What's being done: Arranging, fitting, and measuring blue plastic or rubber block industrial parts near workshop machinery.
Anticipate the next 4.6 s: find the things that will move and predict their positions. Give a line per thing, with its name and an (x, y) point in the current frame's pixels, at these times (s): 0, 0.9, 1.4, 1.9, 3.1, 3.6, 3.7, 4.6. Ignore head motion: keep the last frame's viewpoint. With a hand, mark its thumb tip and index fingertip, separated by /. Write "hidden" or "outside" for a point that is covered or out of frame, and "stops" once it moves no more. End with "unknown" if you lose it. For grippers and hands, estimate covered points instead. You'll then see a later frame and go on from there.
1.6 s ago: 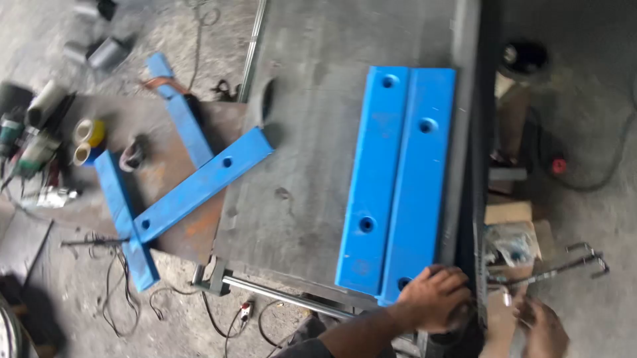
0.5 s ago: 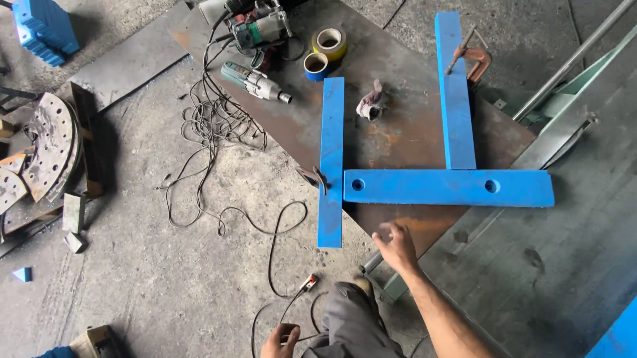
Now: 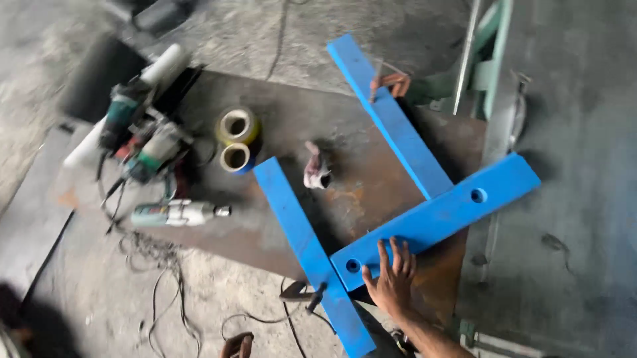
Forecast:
rusty metal sliding saw table: (289, 189) (289, 189) (289, 189) (289, 189) (289, 189) (289, 189) (289, 189) (305, 166)
right hand: (364, 263)/(382, 239) (408, 207)/(434, 195) (401, 202)/(432, 182) (398, 202)/(429, 182) (406, 198)/(430, 180) (406, 196)/(431, 178) (407, 195)/(432, 177) (409, 191)/(433, 171)

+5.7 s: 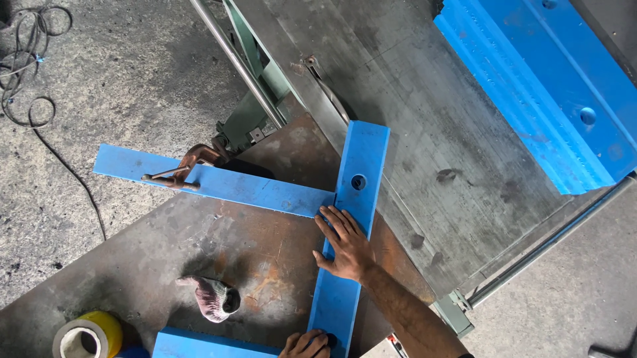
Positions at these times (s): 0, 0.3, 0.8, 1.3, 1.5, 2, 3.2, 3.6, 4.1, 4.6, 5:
blue plastic block with two holes: (348, 239) (347, 238) (344, 231) (340, 225) (339, 224) (336, 221) (323, 203) (320, 196) (310, 189) (286, 160) (270, 128)
rusty metal sliding saw table: (209, 281) (208, 281) (206, 274) (202, 268) (201, 265) (199, 261) (190, 236) (187, 228) (179, 219) (155, 182) (136, 148)
left hand: (326, 354)/(326, 349) (327, 352)/(326, 348) (322, 345)/(321, 344) (317, 338)/(317, 338) (316, 337)/(316, 336) (313, 333)/(312, 332) (300, 314)/(300, 314) (295, 306)/(294, 307) (290, 295)/(288, 292) (272, 266)/(267, 253) (253, 231)/(248, 218)
right hand: (315, 252)/(318, 216) (314, 250)/(316, 215) (310, 244)/(313, 209) (306, 238)/(309, 202) (305, 236)/(308, 200) (302, 232)/(305, 195) (289, 210)/(294, 173) (285, 202)/(290, 165) (275, 192)/(280, 156) (252, 159)/(258, 122) (240, 132)/(249, 107)

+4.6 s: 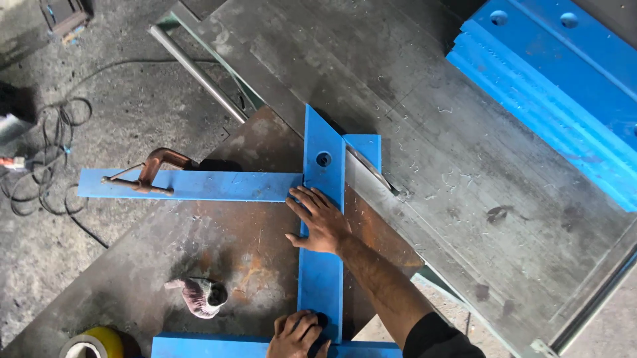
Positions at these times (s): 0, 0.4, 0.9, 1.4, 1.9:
blue plastic block with two holes: (321, 227) (301, 201) (302, 194) hidden hidden
rusty metal sliding saw table: (197, 278) (176, 251) (214, 253) hidden hidden
left hand: (327, 341)/(319, 328) (303, 313)/(296, 299) (289, 301)/(285, 289) unknown
right hand: (288, 236)/(288, 198) (273, 212)/(277, 185) outside outside outside

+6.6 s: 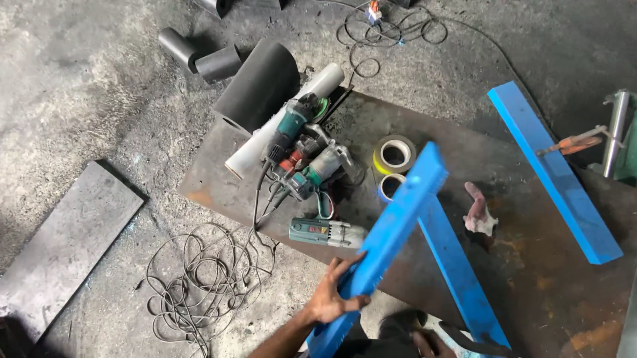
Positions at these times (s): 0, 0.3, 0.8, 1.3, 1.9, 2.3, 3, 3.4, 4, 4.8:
blue plastic block with two holes: (378, 249) (427, 275) (449, 308) (435, 291) (446, 298) (446, 275) (389, 179) (390, 171) stops
teal and silver impact wrench: (328, 233) (328, 233) (334, 231) (303, 233) stops
yellow and blue tape rolls: (394, 169) (394, 169) (394, 169) (394, 169) (396, 165) (388, 175) (216, 201) (210, 202) (229, 190) (229, 190)
left hand: (368, 304)/(363, 253) (384, 332)/(390, 277) (343, 244)/(356, 221) (301, 251)/(326, 231) (393, 186)/(399, 164) (388, 185)/(379, 170) (214, 207)/(202, 205) (219, 206)/(206, 195) (268, 203)/(257, 196) (401, 279)/(402, 284)
right hand: (417, 333)/(416, 324) (416, 290)/(417, 293) (448, 321)/(447, 313) (433, 306)/(436, 299) (436, 320)/(433, 319) (438, 297)/(437, 294) (398, 178)/(399, 184) (407, 212)/(409, 213) unknown

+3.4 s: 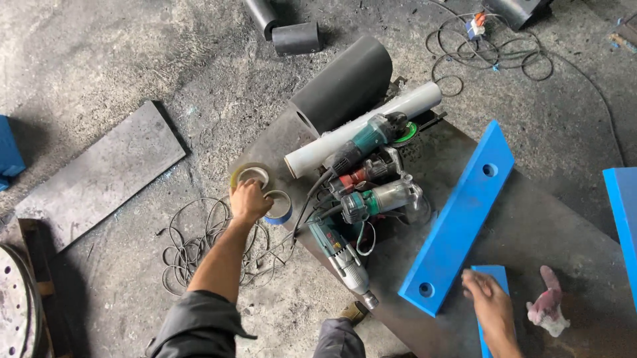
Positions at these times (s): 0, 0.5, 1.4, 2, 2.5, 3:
yellow and blue tape rolls: (263, 193) (282, 184) stops
left hand: (271, 201)/(261, 185) (326, 222)/(317, 210) (431, 335)/(428, 339) unknown

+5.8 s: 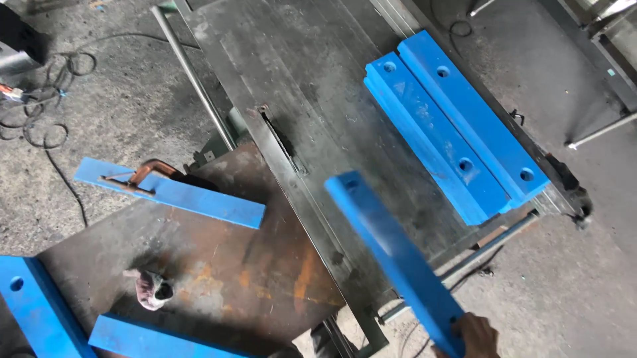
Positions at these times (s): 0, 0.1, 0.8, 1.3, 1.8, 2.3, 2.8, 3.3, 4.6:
blue plastic block with two holes: (400, 266) (382, 288) (300, 280) (279, 240) (279, 244) (283, 259) (269, 259) stops
right hand: (438, 338)/(456, 322) (438, 355)/(446, 338) (360, 268)/(345, 246) (316, 229)/(310, 211) outside outside (279, 272)/(290, 261) (283, 277)/(292, 263) (288, 270)/(300, 258)

